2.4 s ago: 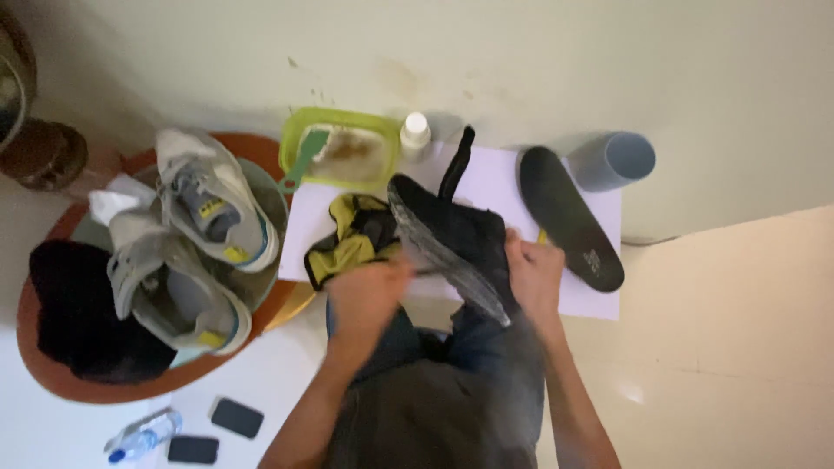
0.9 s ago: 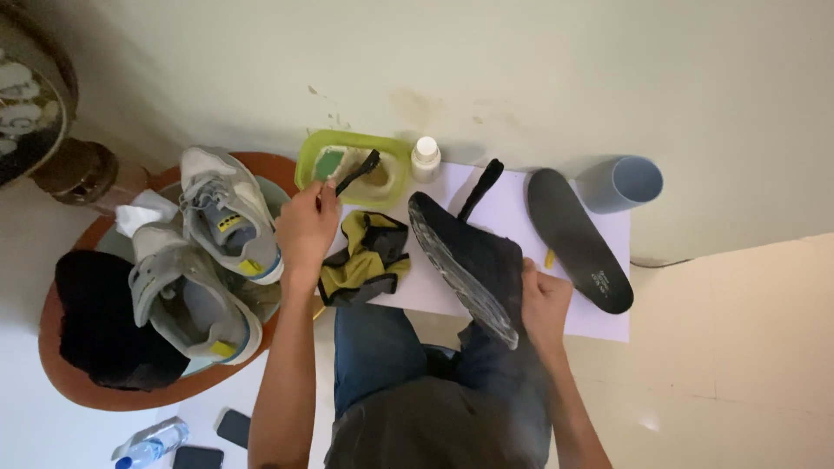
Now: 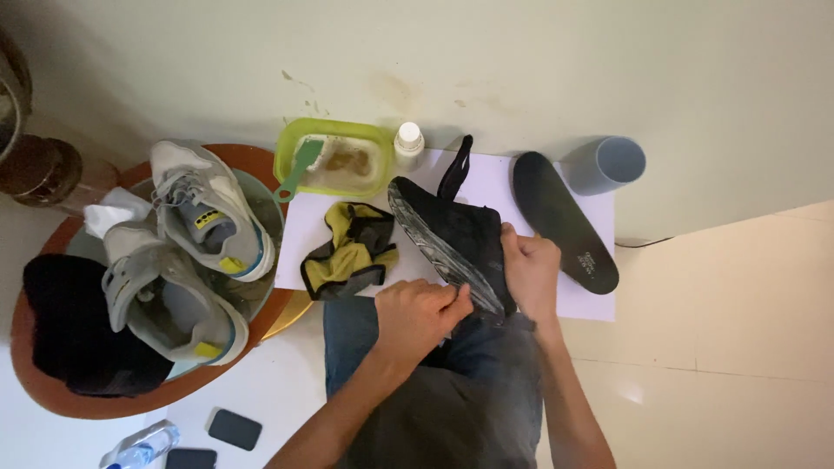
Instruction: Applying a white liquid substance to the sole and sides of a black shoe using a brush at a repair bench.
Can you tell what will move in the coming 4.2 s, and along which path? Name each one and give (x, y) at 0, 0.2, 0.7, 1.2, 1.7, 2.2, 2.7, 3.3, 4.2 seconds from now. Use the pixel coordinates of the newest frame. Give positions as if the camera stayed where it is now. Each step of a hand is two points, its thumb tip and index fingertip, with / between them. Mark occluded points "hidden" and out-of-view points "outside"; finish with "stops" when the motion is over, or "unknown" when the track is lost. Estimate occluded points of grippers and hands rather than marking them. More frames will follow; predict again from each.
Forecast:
black toothbrush: (386, 233) (397, 247) (432, 274) (408, 253) (407, 254) (402, 248) (372, 187) (374, 182) (369, 187)
left hand: (457, 285)/(437, 299) (393, 243)/(382, 268) (410, 261)/(396, 286) (396, 252)/(383, 287) (391, 245)/(380, 270) (377, 219)/(357, 252) (350, 179)/(338, 208) stops
right hand: (507, 228)/(509, 270) (510, 232)/(514, 274) (514, 232)/(514, 267) (520, 240)/(520, 269) (517, 247)/(514, 283) stops

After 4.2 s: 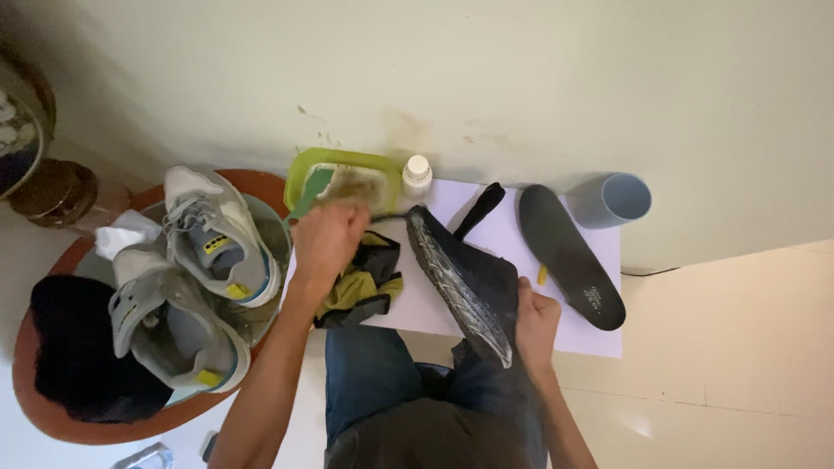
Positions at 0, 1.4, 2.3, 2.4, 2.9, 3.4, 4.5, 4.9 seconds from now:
black toothbrush: (382, 218) (405, 239) (432, 303) (427, 294) (426, 287) hidden (460, 339) (445, 330)
left hand: (363, 205)/(346, 240) (394, 242)/(370, 267) (421, 286)/(394, 323) (416, 277)/(391, 319) (421, 261)/(395, 297) (455, 273)/(418, 311) (436, 308)/(410, 346) (429, 301)/(400, 339)
right hand: (528, 281)/(522, 317) (529, 282)/(523, 318) (515, 274)/(521, 311) (516, 266)/(524, 304) (513, 256)/(520, 296) (489, 244)/(508, 295) (498, 246)/(512, 288) (503, 244)/(513, 280)

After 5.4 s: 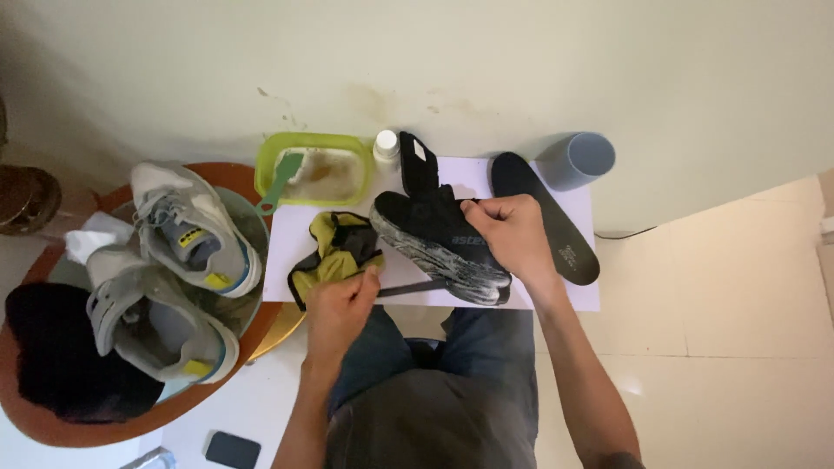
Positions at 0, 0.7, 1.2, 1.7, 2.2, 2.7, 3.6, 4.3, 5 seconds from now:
black shoe: (440, 242) (466, 240) (470, 230) (459, 227) (472, 218) (455, 224) (444, 241) (448, 239) (465, 227)
black toothbrush: (401, 289) (371, 252) (402, 284) (405, 284) (412, 284) (414, 289) (414, 291) (391, 302) (400, 299)
left hand: (384, 278)/(365, 322) (355, 255)/(341, 282) (391, 306)/(398, 307) (398, 302)/(403, 312) (406, 309)/(404, 328) (402, 304)/(403, 325) (408, 311)/(409, 324) (384, 313)/(382, 346) (386, 320)/(374, 354)
right hand: (467, 206)/(475, 238) (483, 271)/(481, 228) (449, 279)/(454, 244) (432, 269)/(443, 230) (448, 259)/(463, 241) (445, 257)/(455, 235) (445, 271)/(449, 240) (441, 288)/(454, 248) (451, 277)/(465, 232)

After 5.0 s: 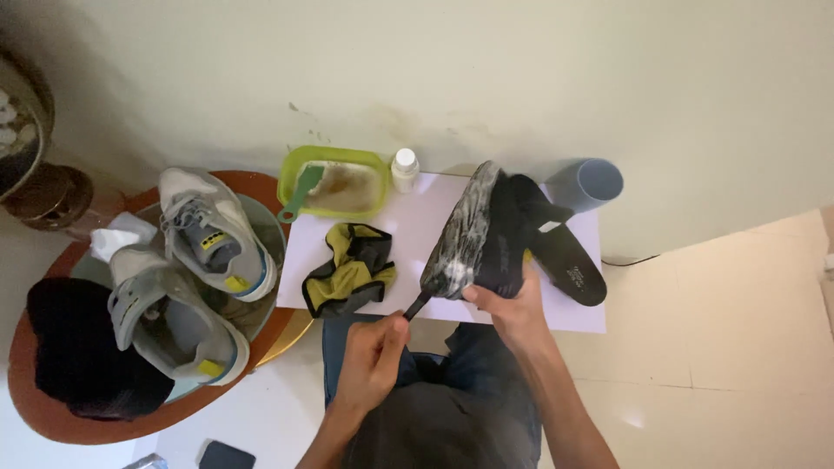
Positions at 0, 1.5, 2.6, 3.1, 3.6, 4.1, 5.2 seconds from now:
black shoe: (480, 240) (478, 244) (458, 259) (457, 251) stops
black toothbrush: (416, 305) (420, 303) (427, 320) (413, 290) (414, 296) (441, 296) (430, 291)
left hand: (403, 324)/(388, 358) (407, 323)/(394, 356) (409, 333)/(393, 360) (406, 308)/(394, 332) (408, 318)/(395, 335) (437, 297)/(421, 323) (422, 297)/(416, 315)
right hand: (465, 287)/(479, 246) (476, 284)/(487, 247) (488, 283)/(473, 247) (483, 251)/(472, 246) (481, 254)/(468, 239) (481, 246)/(479, 245) (497, 249)/(480, 238)

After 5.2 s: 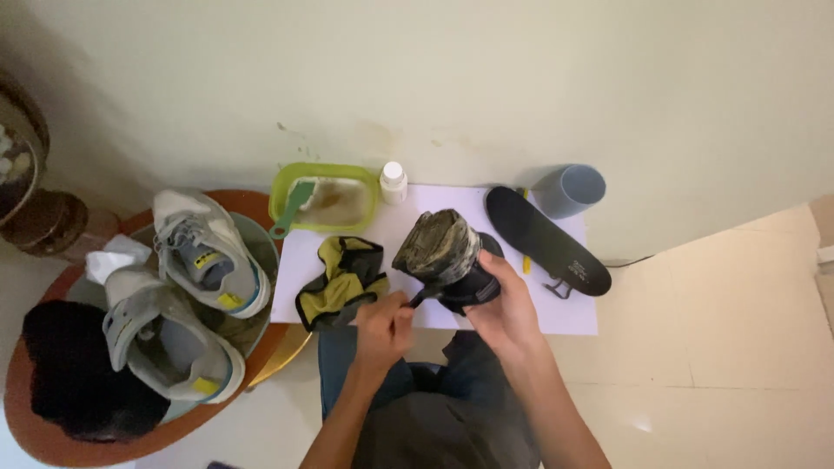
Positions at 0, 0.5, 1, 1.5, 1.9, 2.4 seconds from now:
black toothbrush: (417, 300) (426, 292) (404, 287) (412, 307) (415, 303) (428, 287)
left hand: (409, 305)/(405, 324) (427, 291)/(408, 313) (399, 289)/(391, 321) (403, 326)/(383, 360) (404, 326)/(389, 363) (416, 290)/(415, 330)

